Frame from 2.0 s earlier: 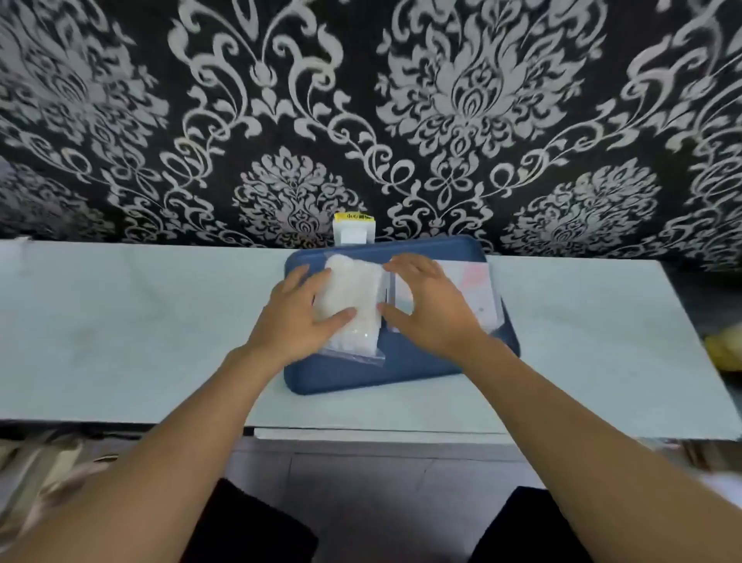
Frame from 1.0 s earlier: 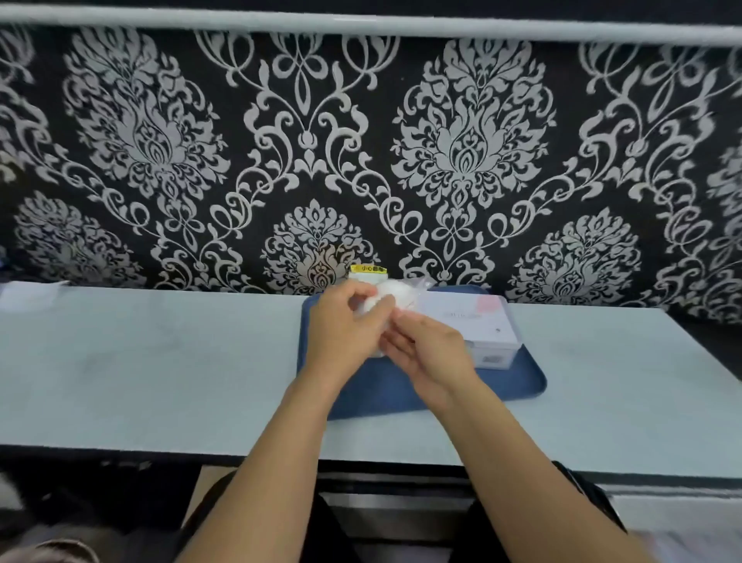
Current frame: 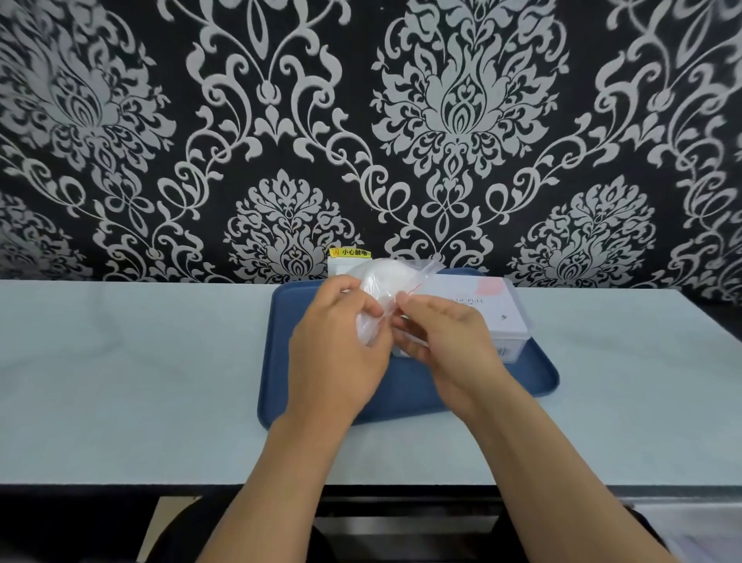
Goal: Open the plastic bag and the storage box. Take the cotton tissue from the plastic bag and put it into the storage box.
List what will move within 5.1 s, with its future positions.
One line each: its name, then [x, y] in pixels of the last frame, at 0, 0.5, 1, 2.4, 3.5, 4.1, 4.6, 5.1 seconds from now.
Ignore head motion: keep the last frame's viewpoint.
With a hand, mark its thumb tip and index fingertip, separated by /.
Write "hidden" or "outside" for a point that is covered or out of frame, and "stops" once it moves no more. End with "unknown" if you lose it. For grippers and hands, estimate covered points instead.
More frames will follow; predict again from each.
clear zip bag of cotton tissues: [386, 290] [382, 291] [383, 291] [322, 321] [351, 327] [357, 316] [354, 314] [349, 315]
clear plastic storage box with lid: [478, 311] [478, 311] [478, 311] [450, 313] [464, 332] [485, 329] stops
left hand: [392, 318]/[381, 316] [370, 303]/[370, 312] [374, 315]/[369, 316] [423, 347]/[406, 293] [358, 378]/[353, 283] [338, 295]/[331, 325] [339, 300]/[344, 316] [331, 297]/[334, 310]
right hand: [399, 298]/[389, 308] [390, 301]/[385, 304] [397, 320]/[390, 329] [462, 341]/[474, 328] [427, 322]/[434, 306] [414, 367]/[380, 316] [392, 327]/[377, 305] [392, 323]/[379, 311]

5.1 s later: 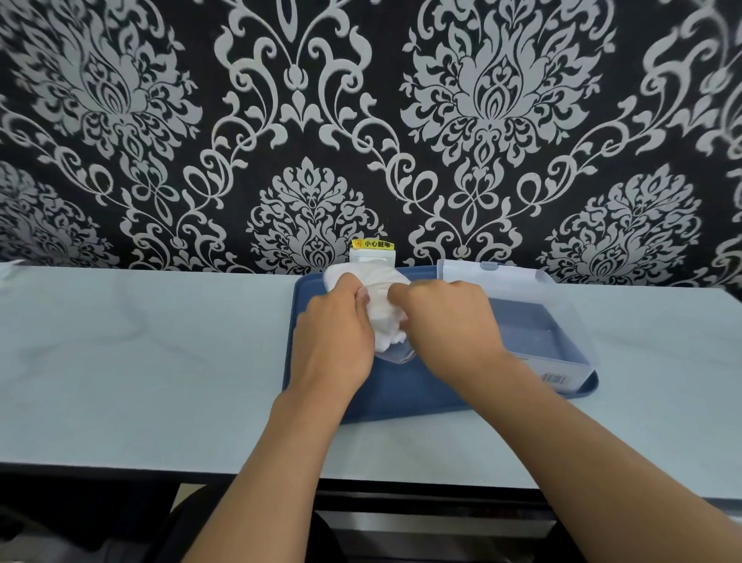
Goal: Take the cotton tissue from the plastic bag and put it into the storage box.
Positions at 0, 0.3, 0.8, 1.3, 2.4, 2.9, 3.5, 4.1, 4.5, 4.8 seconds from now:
clear plastic storage box with lid: [518, 325] [518, 325] [518, 325] [518, 325] [518, 325] [508, 332] [506, 331] [502, 331] [494, 331] [505, 328]
stack of white cotton tissues: hidden hidden [392, 330] [391, 335] [496, 301] [545, 323] [552, 328] [550, 346] [544, 322] [546, 320]
left hand: [358, 286]/[361, 299] [354, 280]/[353, 292] [378, 318]/[371, 293] [366, 312]/[360, 290] [476, 269]/[486, 252] [517, 356]/[475, 353] [519, 361]/[469, 368] [516, 361]/[465, 364] [516, 363]/[465, 367] [381, 314]/[364, 257]
right hand: [420, 315]/[407, 302] [402, 326]/[389, 297] [420, 334]/[408, 322] [443, 375]/[418, 357] [498, 262]/[466, 275] [532, 311]/[551, 300] [538, 269]/[559, 266] [546, 325]/[542, 336] [525, 316]/[513, 317] [414, 348]/[395, 355]

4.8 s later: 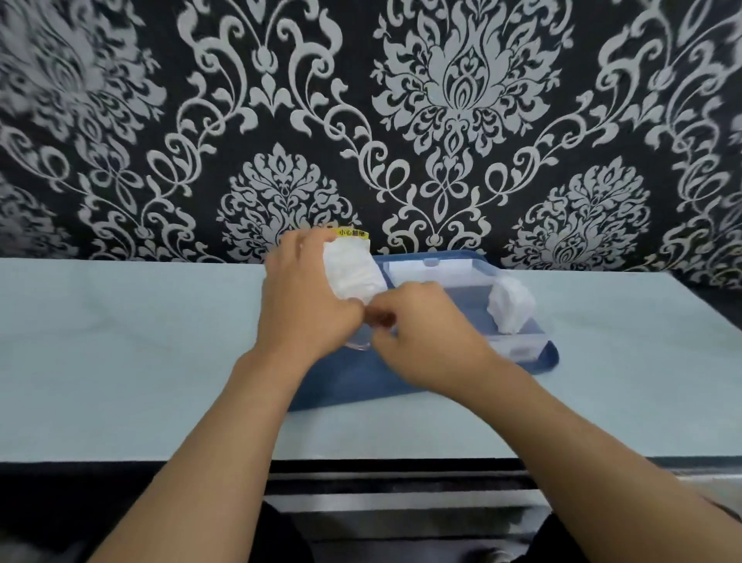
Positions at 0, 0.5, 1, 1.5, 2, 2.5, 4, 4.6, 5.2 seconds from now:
stack of white cotton tissues: hidden hidden hidden [350, 301] [372, 293] [433, 274] [452, 270] [462, 278] [468, 279]
left hand: [354, 297]/[337, 242] [313, 304]/[328, 268] [329, 293]/[330, 274] [334, 295]/[330, 277] [333, 304]/[324, 266] [427, 236]/[431, 232] [436, 258]/[453, 257] [439, 271]/[464, 259] [457, 247]/[470, 268]
right hand: [387, 329]/[368, 337] [388, 328]/[361, 270] [377, 309]/[358, 274] [377, 303]/[359, 278] [378, 305]/[382, 287] [422, 275]/[417, 231] [456, 282]/[464, 260] [476, 272]/[477, 234] [468, 277]/[480, 237]

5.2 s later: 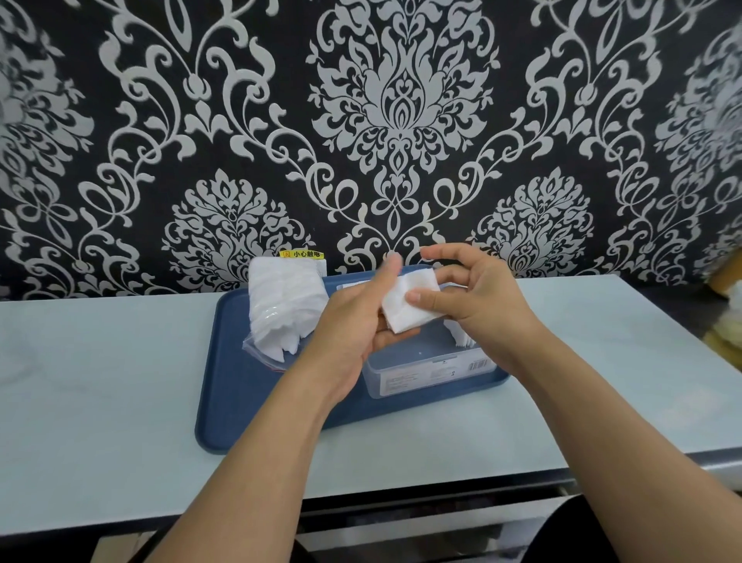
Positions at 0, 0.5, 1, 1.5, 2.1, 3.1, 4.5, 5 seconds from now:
clear plastic storage box with lid: [427, 351] [427, 351] [417, 337] [415, 342] [412, 371] stops
stack of white cotton tissues: [410, 300] [442, 285] [444, 317] [446, 318] stops
stack of white cotton tissues: hidden hidden hidden hidden hidden [278, 356] [396, 315] [406, 314]
left hand: [397, 268]/[415, 287] [402, 292]/[388, 271] [415, 334]/[410, 316] [407, 339]/[405, 314] [255, 341]/[261, 320] [242, 336]/[247, 318] [384, 263]/[427, 286] [401, 280]/[431, 298]
right hand: [411, 297]/[422, 255] [443, 280]/[467, 293] [448, 311]/[469, 296] [431, 311]/[446, 322] [304, 344]/[292, 313] [275, 365]/[274, 349] [386, 341]/[376, 279] [384, 350]/[383, 289]

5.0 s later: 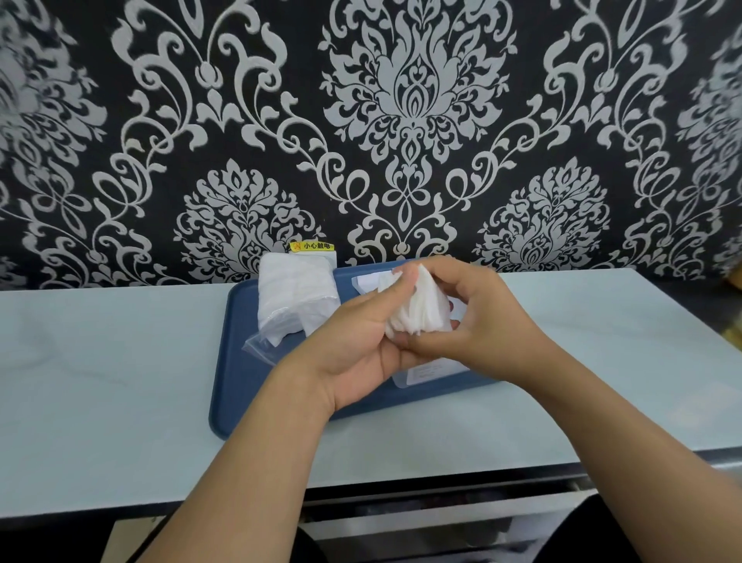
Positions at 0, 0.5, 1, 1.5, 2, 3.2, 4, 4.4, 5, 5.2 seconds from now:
stack of white cotton tissues: [420, 304] [401, 295] [388, 289] [388, 293] [389, 292] [435, 296] [435, 317] stops
left hand: [416, 270]/[445, 289] [437, 305]/[445, 283] [387, 255]/[421, 276] [388, 258]/[412, 274] [398, 258]/[421, 276] [428, 324]/[418, 305] [406, 325]/[413, 315] [348, 301]/[360, 263] [266, 299]/[267, 279] [264, 297]/[267, 276]
right hand: [397, 340]/[397, 279] [382, 350]/[376, 273] [399, 295]/[405, 286] [431, 267]/[434, 277] [395, 319]/[400, 242] [426, 292]/[471, 277] [427, 270]/[457, 279] [412, 283]/[398, 291] [355, 309]/[320, 274] [345, 312]/[326, 293]

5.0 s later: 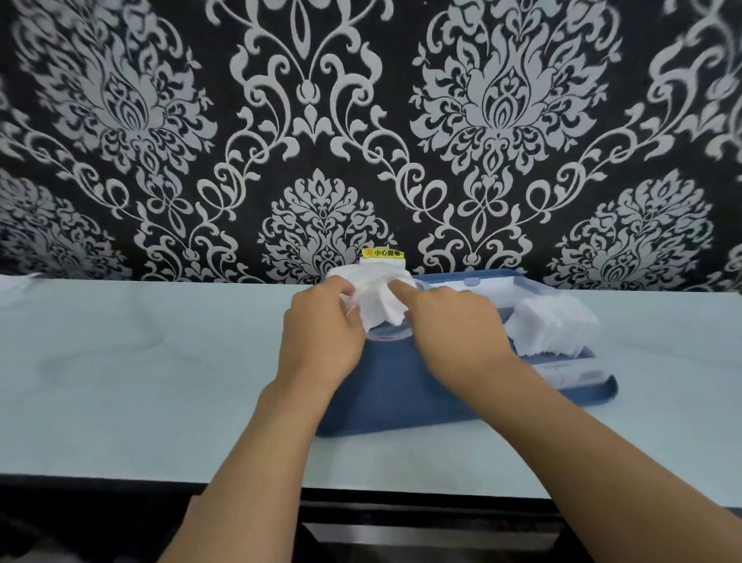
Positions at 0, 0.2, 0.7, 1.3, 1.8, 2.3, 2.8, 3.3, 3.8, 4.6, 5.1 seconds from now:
stack of white cotton tissues: hidden hidden hidden [386, 336] [453, 295] [464, 320] [473, 321] [471, 316] [475, 319] [485, 300] [492, 293]
left hand: [352, 302]/[352, 283] [350, 300]/[353, 281] [356, 314]/[359, 286] [339, 310]/[337, 290] [411, 268]/[405, 250] [455, 281]/[496, 289] [458, 289]/[490, 304] [451, 292]/[489, 304] [454, 292]/[490, 302] [480, 318]/[500, 295] [475, 303]/[495, 285]
right hand: [438, 318]/[404, 281] [424, 320]/[405, 300] [409, 312]/[388, 280] [395, 333]/[386, 329] [456, 301]/[442, 279] [482, 320]/[458, 281] [479, 303]/[472, 276] [497, 286]/[493, 286] [480, 294]/[481, 286] [502, 284]/[487, 282] [510, 276]/[485, 279]

